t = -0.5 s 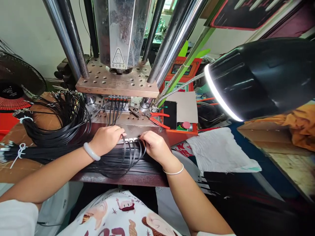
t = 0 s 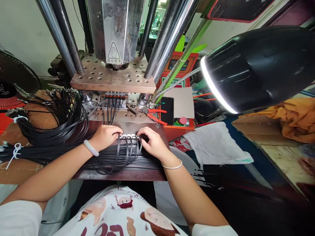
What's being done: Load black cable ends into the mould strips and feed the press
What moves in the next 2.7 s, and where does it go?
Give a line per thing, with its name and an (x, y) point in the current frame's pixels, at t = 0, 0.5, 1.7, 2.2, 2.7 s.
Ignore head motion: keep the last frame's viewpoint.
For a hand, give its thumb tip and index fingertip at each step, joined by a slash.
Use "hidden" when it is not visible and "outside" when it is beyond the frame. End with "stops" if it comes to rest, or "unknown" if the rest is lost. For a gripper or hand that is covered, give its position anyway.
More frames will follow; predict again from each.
mould strip with moulded black cable ends: (115, 96) (115, 96) (110, 100) (109, 100) (107, 101)
left hand: (118, 132)/(122, 135) (107, 127)/(108, 116) (96, 97)/(102, 93) unknown
right hand: (141, 138)/(137, 137) (156, 142)/(155, 145) (128, 95)/(124, 95) unknown

